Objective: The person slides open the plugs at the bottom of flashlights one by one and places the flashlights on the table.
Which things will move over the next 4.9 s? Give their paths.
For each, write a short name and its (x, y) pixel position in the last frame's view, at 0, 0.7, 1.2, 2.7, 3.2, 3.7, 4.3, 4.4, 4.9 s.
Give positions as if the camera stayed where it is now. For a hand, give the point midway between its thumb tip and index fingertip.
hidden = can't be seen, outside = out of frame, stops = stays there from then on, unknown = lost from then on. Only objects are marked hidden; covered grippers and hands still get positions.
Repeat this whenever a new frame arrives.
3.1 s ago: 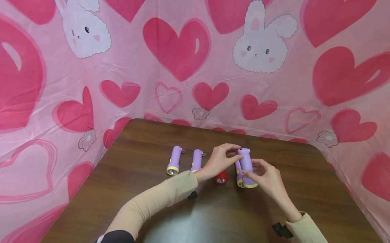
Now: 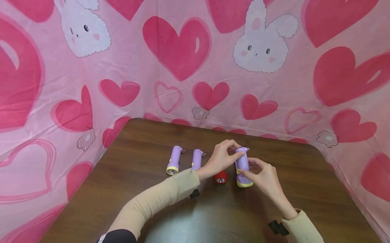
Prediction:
purple flashlight: (243, 167) (242, 168) (242, 168) (252, 168) (255, 168) (257, 170) (260, 170) (261, 171) (263, 171)
left hand: (243, 153) (243, 153) (243, 152) (254, 154) (258, 155) (260, 155) (262, 156) (263, 156) (265, 158)
right hand: (243, 167) (242, 167) (243, 167) (253, 169) (256, 169) (259, 170) (262, 171) (263, 171) (265, 172)

